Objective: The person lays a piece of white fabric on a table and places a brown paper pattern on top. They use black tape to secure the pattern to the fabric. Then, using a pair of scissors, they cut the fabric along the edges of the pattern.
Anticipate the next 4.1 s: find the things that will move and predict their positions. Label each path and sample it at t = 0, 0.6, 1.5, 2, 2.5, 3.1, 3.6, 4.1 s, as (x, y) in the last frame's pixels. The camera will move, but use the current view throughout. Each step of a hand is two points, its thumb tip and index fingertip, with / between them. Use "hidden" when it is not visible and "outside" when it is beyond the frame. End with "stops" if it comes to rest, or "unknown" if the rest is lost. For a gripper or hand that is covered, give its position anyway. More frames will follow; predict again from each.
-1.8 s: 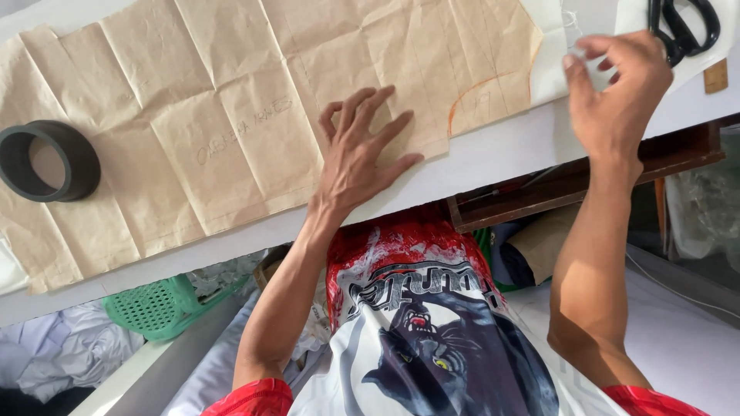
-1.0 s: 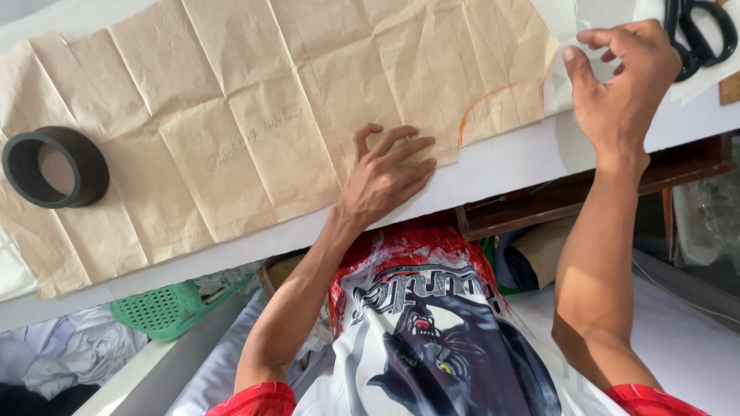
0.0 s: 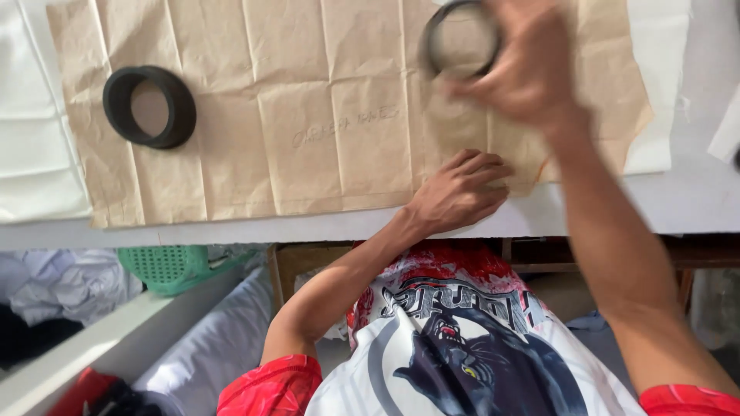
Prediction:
narrow black tape roll: (462, 42) (400, 115) stops
black tailor's scissors: outside outside outside outside outside outside (728, 162) outside
left hand: (504, 197)/(502, 194) (498, 197)/(484, 203) (620, 161)/(642, 139) (693, 285)/(708, 276) (597, 347)/(578, 345) (666, 341)/(645, 332) (686, 332)/(668, 323) (729, 306)/(704, 291)
right hand: (427, 81)/(456, 4) (429, 136)/(468, 70) outside outside outside outside outside outside

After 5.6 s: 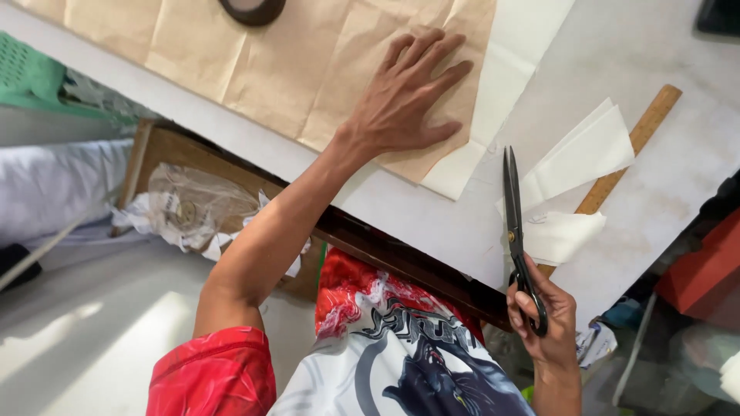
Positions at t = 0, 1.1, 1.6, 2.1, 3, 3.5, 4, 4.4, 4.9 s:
black tailor's scissors: (516, 240) (510, 247) (515, 247) (540, 249) (573, 233) (567, 234) (561, 235) (544, 251) (397, 287)
left hand: (457, 121)/(468, 67) (457, 132)/(474, 51) (461, 133)/(477, 48) (464, 132)/(475, 48) (462, 134)/(477, 45) (454, 72)/(458, 36) (351, 97)/(366, 85) (351, 114)/(375, 85) (362, 115)/(391, 92)
right hand: (518, 297)/(527, 254) (507, 303)/(519, 259) (511, 304)/(523, 259) (554, 309)/(556, 262) (601, 283)/(589, 236) (589, 283)/(582, 238) (579, 285)/(574, 238) (549, 312)/(558, 258) (370, 337)/(405, 303)

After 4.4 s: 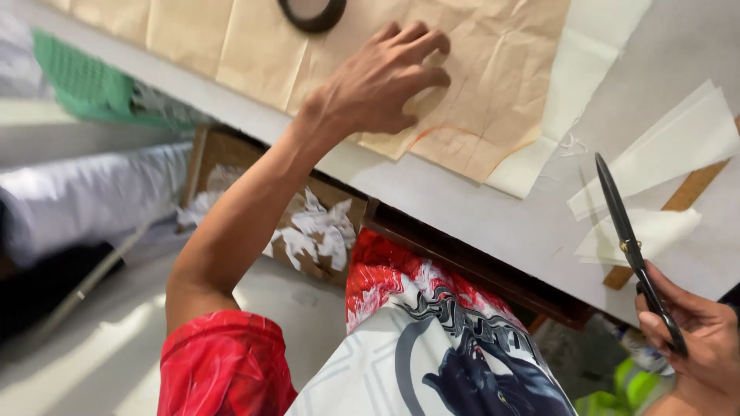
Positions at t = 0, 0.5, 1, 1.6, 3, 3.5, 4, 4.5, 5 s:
black tailor's scissors: (632, 251) (462, 287) (392, 259) (413, 262) (624, 268) (600, 203) (593, 196) stops
left hand: (419, 113)/(446, 82) (432, 114)/(465, 89) (424, 124)/(465, 100) (454, 119)/(476, 101) (471, 231)/(477, 231) (416, 271)/(418, 275) (425, 260)/(426, 260) (431, 251)/(432, 250) (429, 253)/(429, 254)
right hand: (640, 317)/(649, 259) (437, 337)/(471, 304) (362, 306)/(393, 276) (357, 290)/(404, 279) (550, 278)/(610, 283) (541, 227)/(588, 224) (534, 225)/(585, 215) stops

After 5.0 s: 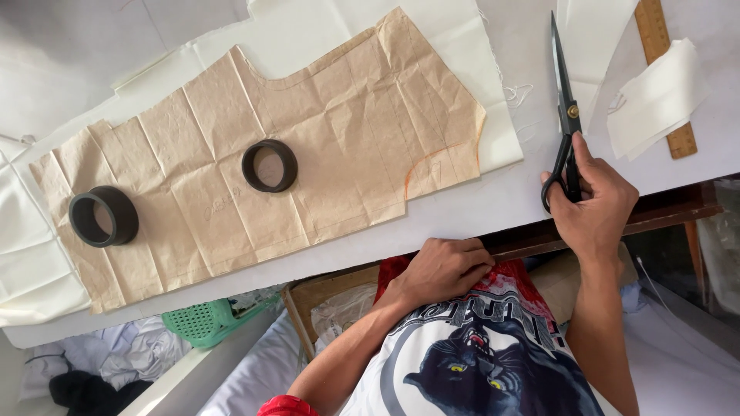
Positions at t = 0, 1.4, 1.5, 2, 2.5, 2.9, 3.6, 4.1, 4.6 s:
black tailor's scissors: (569, 116) (567, 117) (567, 116) (587, 205) (567, 199) (564, 190) (569, 197) (562, 193) (555, 183)
left hand: (488, 265)/(490, 265) (456, 153)/(452, 147) (448, 110)/(434, 96) (468, 120)/(417, 55) (477, 112)/(415, 50) (477, 111)/(415, 53) (474, 113)/(416, 52) stops
right hand: (550, 174)/(576, 135) (547, 176)/(576, 135) (548, 178)/(575, 135) (610, 267)/(611, 220) (599, 252)/(582, 209) (590, 245)/(583, 197) (598, 258)/(592, 207) (589, 254)/(581, 201) (579, 243)/(574, 192)

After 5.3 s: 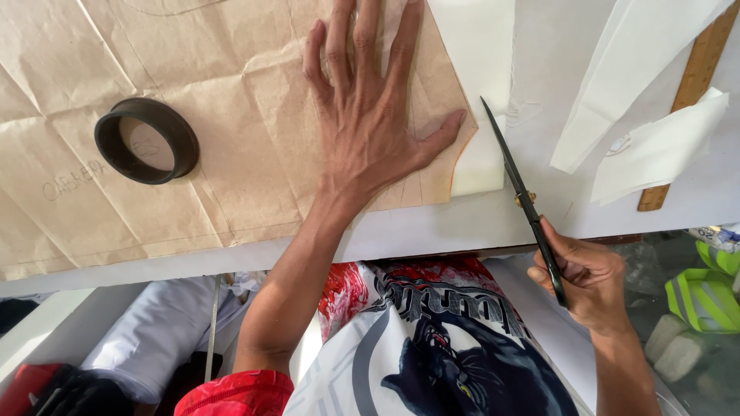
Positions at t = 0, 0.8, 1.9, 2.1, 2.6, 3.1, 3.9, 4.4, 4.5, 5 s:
black tailor's scissors: (527, 202) (522, 192) (510, 163) (507, 160) (505, 148) (501, 129) (493, 100) (488, 81) (488, 80) (493, 72)
left hand: (461, 107)/(416, 6) (463, 106)/(416, 3) (468, 105)/(416, 2) (466, 107)/(417, 2) (467, 103)/outside (465, 104)/outside (464, 103)/outside (467, 104)/outside (468, 103)/outside (465, 105)/outside
right hand: (531, 276)/(547, 224) (526, 266)/(539, 212) (516, 243)/(529, 184) (509, 236)/(527, 177) (507, 228)/(525, 170) (504, 214)/(518, 153) (497, 189)/(512, 121) (495, 173)/(509, 100) (496, 174)/(509, 103) (509, 165)/(517, 98)

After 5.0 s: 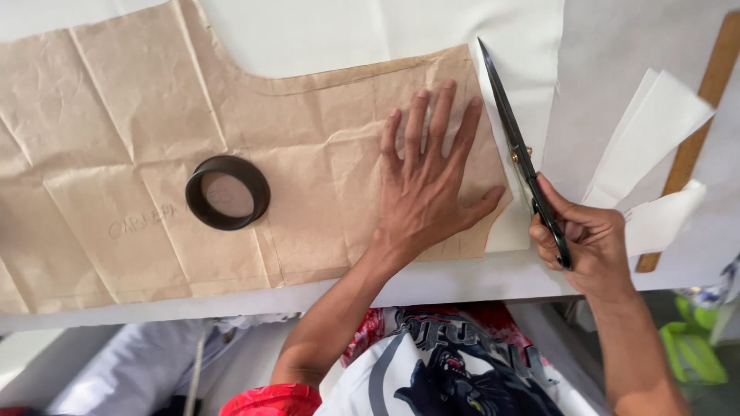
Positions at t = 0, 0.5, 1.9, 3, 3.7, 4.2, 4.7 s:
black tailor's scissors: (523, 158) (570, 140) (533, 325) (482, 325) (470, 320) (467, 320) (462, 317)
left hand: (502, 184)/(475, 101) (487, 195)/(461, 114) (503, 190)/(482, 164) (490, 245)/(516, 211) (489, 243)/(510, 208) stops
right hand: (536, 234)/(541, 180) (620, 207)/(590, 159) (545, 386)/(551, 343) (477, 385)/(489, 342) (452, 375)/(477, 336) (445, 375)/(473, 338) (441, 373)/(468, 336)

